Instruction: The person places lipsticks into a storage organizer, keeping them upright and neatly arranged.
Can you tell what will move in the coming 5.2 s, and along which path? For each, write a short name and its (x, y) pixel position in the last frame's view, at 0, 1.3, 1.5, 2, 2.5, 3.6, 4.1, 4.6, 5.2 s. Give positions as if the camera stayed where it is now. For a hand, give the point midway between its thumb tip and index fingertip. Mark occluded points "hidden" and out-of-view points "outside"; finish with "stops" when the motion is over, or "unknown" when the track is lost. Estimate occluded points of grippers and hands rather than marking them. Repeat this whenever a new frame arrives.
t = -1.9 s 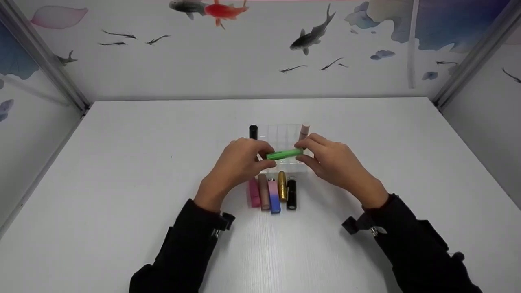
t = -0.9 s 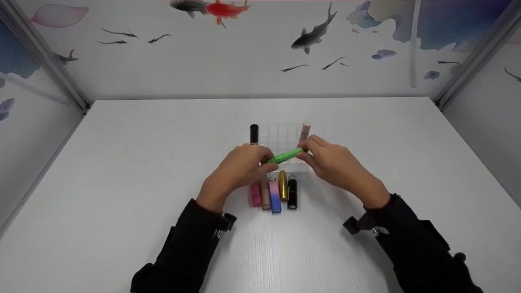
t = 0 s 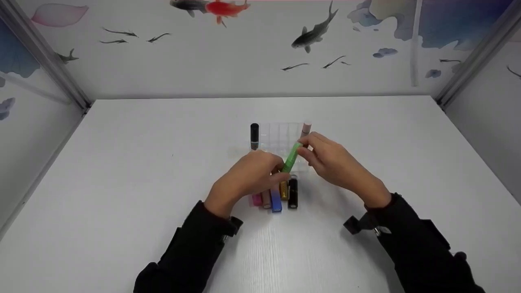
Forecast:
green lipstick tube: (291, 158) (294, 164) (294, 164) (294, 159) (296, 144) (299, 133) (297, 135) stops
left hand: (289, 179) (294, 188) (295, 188) (283, 168) (257, 148) (254, 155) stops
right hand: (301, 152) (296, 153) (296, 153) (299, 146) (302, 138) (305, 129) (301, 130) (302, 131) (306, 123)

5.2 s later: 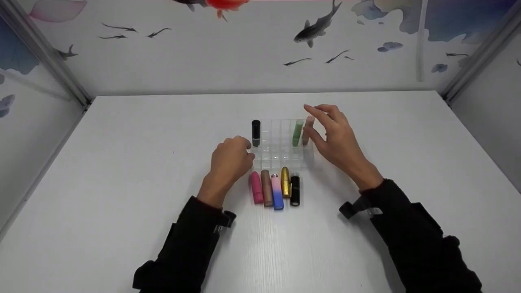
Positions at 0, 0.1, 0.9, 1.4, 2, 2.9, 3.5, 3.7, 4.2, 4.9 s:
hot pink lipstick: (256, 187) (256, 187) (256, 187) (256, 187) (256, 187) (257, 190) (251, 190) (251, 188) (249, 188) (246, 189)
left hand: (256, 152) (255, 153) (256, 155) (255, 157) (256, 157) (258, 178) (256, 179) (256, 177) (256, 174) (253, 173)
right hand: (308, 120) (312, 117) (315, 163) stops

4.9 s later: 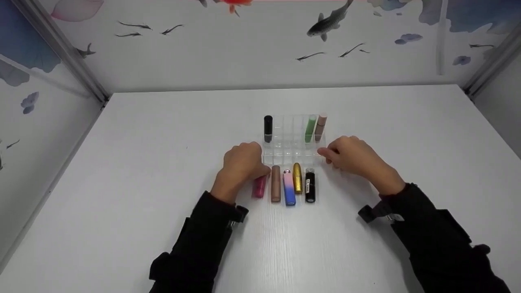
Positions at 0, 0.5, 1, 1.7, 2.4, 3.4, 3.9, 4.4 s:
hot pink lipstick: (260, 184) (263, 183) (273, 170) (287, 149) (293, 140) (296, 144) stops
left hand: (265, 169) (268, 172) (282, 159) (296, 145) (294, 133) (299, 136) stops
right hand: (327, 161) (327, 161) (327, 161) (326, 160) (310, 150) (304, 166) (304, 171) (305, 173)

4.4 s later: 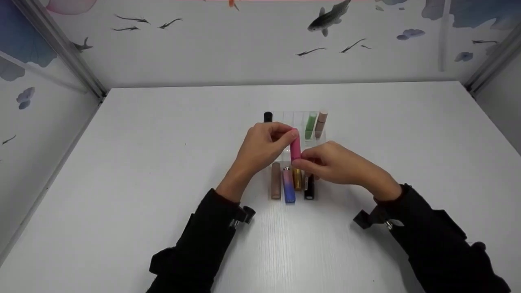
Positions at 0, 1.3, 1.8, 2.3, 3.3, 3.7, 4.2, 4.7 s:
hot pink lipstick: (295, 145) (292, 139) (283, 131) (281, 122) (279, 126) stops
left hand: (301, 135) (299, 130) (291, 124) (287, 117) (283, 120) (283, 120) (283, 119) (278, 113)
right hand: (304, 170) (326, 157) stops

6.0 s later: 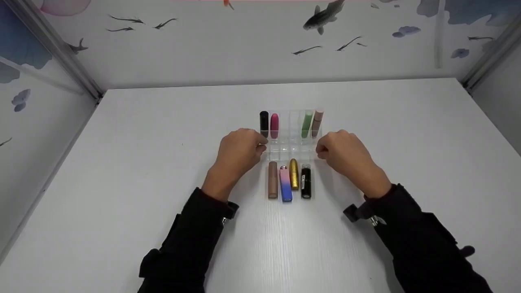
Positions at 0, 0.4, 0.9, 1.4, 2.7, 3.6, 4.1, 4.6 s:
right hand: (322, 154) (323, 155) (322, 155) (323, 155) (312, 157) (315, 172) stops

